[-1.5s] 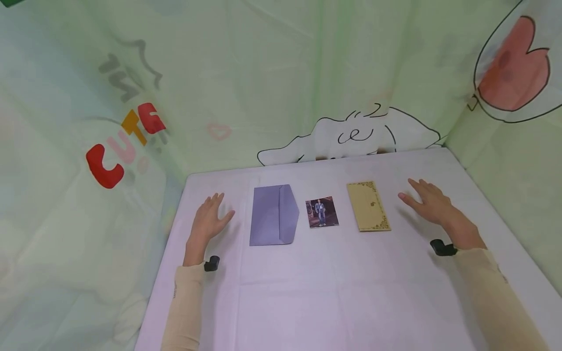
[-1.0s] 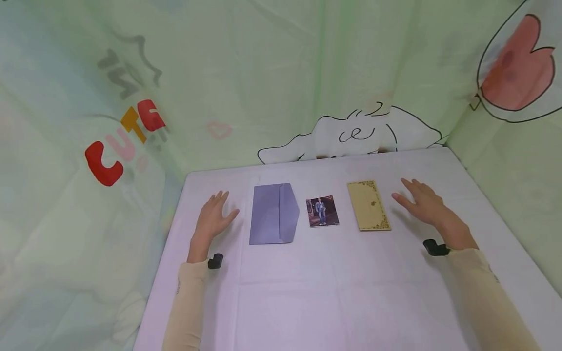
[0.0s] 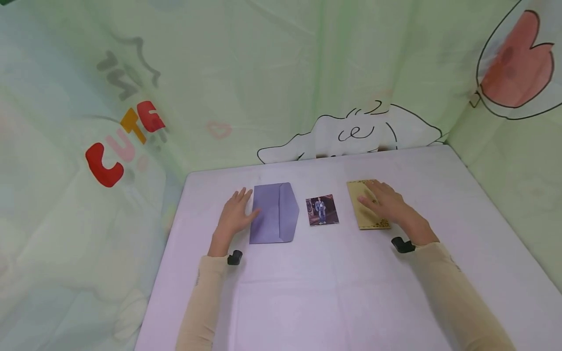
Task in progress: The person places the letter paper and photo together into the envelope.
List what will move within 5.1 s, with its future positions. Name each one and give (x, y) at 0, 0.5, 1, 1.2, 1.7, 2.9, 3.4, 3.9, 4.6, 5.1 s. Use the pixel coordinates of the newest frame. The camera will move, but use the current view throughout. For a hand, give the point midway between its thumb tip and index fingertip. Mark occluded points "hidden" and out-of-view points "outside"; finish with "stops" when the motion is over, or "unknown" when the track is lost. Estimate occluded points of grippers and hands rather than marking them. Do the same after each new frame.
small photo of a person: (322, 211) (322, 211) (322, 211) (322, 211) (322, 211) (322, 211) (320, 209) (321, 209) (317, 204) (303, 206)
left hand: (268, 200) (277, 201) (288, 206) (293, 207) (296, 209) (291, 218) stops
right hand: (375, 190) (354, 193) (324, 202) (310, 209) (301, 218) (340, 199) (344, 203) (343, 202) (342, 192) (326, 192)

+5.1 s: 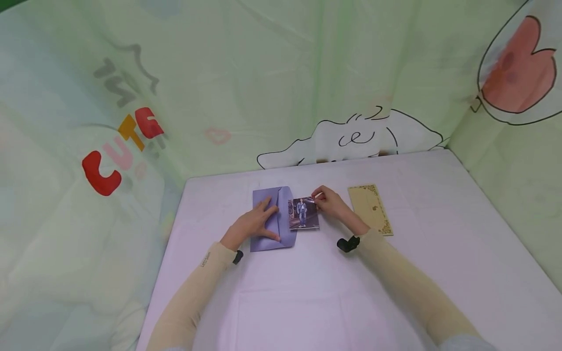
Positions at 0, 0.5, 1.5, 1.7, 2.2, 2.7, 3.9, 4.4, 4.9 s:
small photo of a person: (304, 214) (293, 215) (282, 220) (280, 221) hidden hidden hidden hidden hidden
right hand: (327, 198) (316, 199) (297, 204) (294, 205) (291, 206) (291, 206) (356, 200) (383, 199) (386, 202)

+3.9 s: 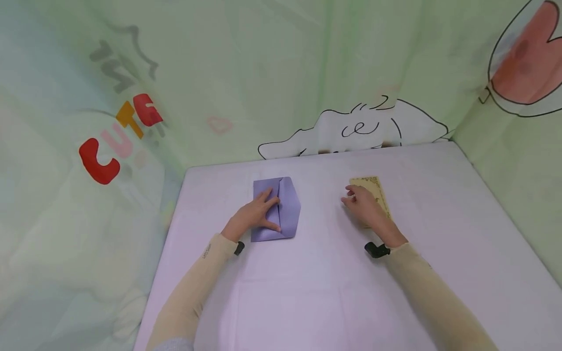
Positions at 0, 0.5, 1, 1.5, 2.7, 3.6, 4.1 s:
tan letter paper with ornate border: (371, 201) (369, 202) (371, 201) (373, 202) (357, 197) (336, 199) (323, 200)
right hand: (358, 193) (385, 193) (389, 195) (397, 194) (382, 189) (360, 190) (346, 191)

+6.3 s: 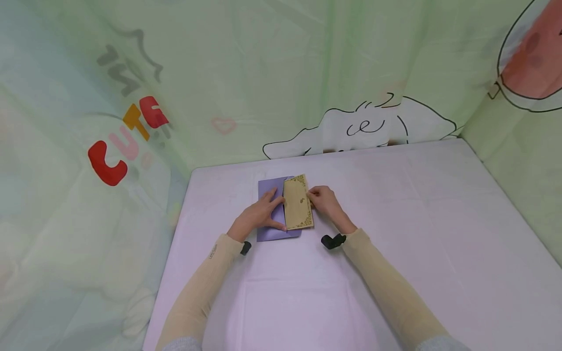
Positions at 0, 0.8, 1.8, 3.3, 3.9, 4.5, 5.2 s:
tan letter paper with ornate border: (298, 202) (298, 202) (297, 200) (288, 204) (285, 204) (284, 203) hidden
right hand: (320, 194) (319, 193) (321, 192) (306, 199) (300, 200) (299, 197) (304, 198)

